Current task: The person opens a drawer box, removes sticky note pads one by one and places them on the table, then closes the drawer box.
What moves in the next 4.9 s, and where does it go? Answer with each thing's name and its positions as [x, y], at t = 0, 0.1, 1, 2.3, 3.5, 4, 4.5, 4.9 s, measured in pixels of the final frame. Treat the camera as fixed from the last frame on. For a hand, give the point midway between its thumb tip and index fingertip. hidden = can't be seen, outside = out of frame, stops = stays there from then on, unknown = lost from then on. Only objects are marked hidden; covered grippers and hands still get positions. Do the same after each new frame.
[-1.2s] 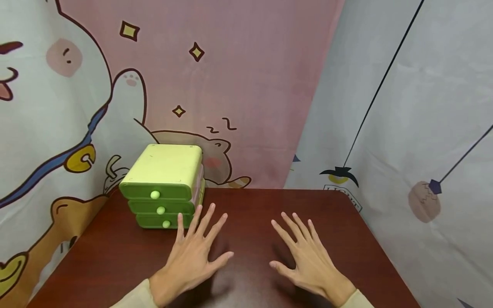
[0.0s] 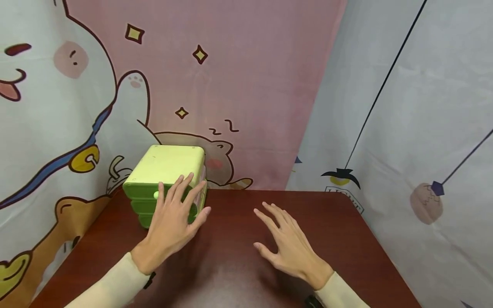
green drawer with round knob: [156, 192] [156, 192] [156, 192] [156, 192] [166, 193] stops
left hand: [211, 197] [208, 194] [181, 176] [157, 161] stops
right hand: [259, 228] [257, 226] [230, 213] [198, 210] [198, 204] [199, 209] [183, 211] [171, 208]

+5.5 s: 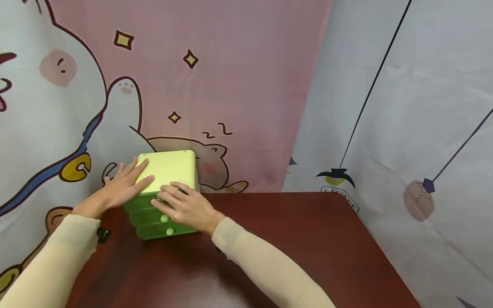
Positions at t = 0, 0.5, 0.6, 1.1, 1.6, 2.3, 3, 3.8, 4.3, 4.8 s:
green drawer with round knob: [156, 201] [156, 201] [156, 201] [156, 202] [156, 204] [162, 208] [162, 212] [164, 215] stops
right hand: [163, 202] [163, 199] [162, 199] [162, 201] [164, 203] [171, 208] [170, 216] [172, 222] [173, 224] [171, 229]

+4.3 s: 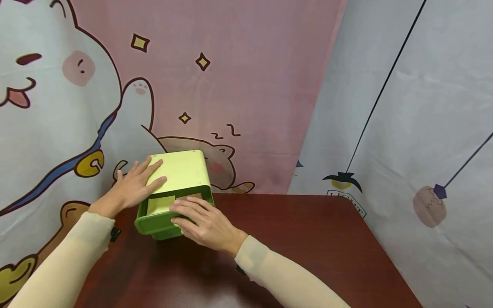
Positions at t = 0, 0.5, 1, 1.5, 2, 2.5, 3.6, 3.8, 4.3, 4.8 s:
green drawer with round knob: [173, 213] [173, 214] [173, 216] [174, 217] [175, 219] [174, 223] [175, 228] stops
right hand: [181, 221] [180, 226] [180, 229] [180, 235] [181, 240] [180, 248] [181, 257] [181, 261] [175, 256] [177, 235]

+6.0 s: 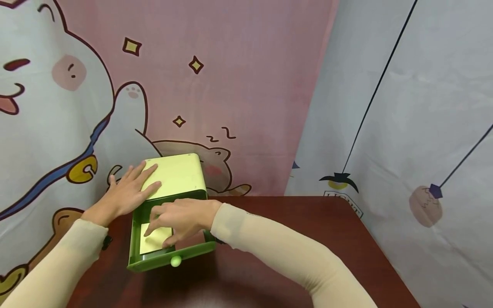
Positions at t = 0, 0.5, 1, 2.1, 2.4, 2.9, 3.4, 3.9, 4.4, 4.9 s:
yellow sticky note pad: [156, 237] [156, 237] [155, 238] [159, 237] [160, 236] [161, 233] [161, 233] [164, 230] [167, 223] [179, 220]
right hand: [159, 245] [156, 249] [160, 248] [159, 245] [158, 244] [161, 244] [162, 243] [167, 237] [172, 230] [185, 226]

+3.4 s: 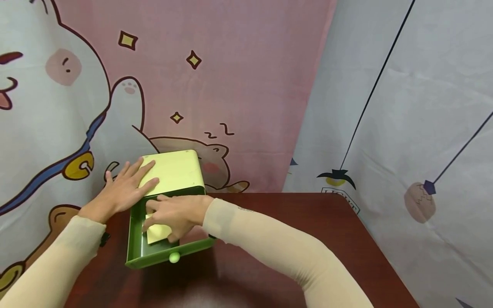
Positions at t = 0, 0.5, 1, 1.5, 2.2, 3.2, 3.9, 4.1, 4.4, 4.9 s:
yellow sticky note pad: [159, 229] [163, 226] [165, 217] [178, 214] [202, 210] [235, 208] [254, 206] [258, 206] [262, 210] [264, 215]
right hand: [160, 239] [165, 233] [170, 226] [183, 222] [207, 220] [238, 215] [257, 210] [260, 210] [265, 212] [268, 218]

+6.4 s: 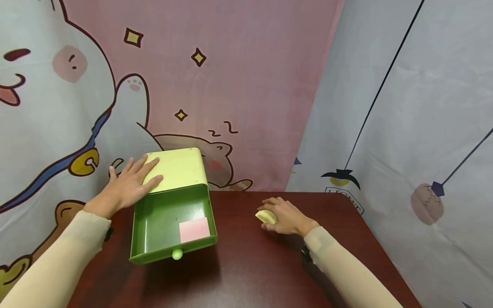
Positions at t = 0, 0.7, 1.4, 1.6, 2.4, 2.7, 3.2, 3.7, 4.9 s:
right hand: [266, 218] [254, 216] [239, 214] [235, 214] [211, 220] [203, 222] [192, 230] [190, 233] [188, 231]

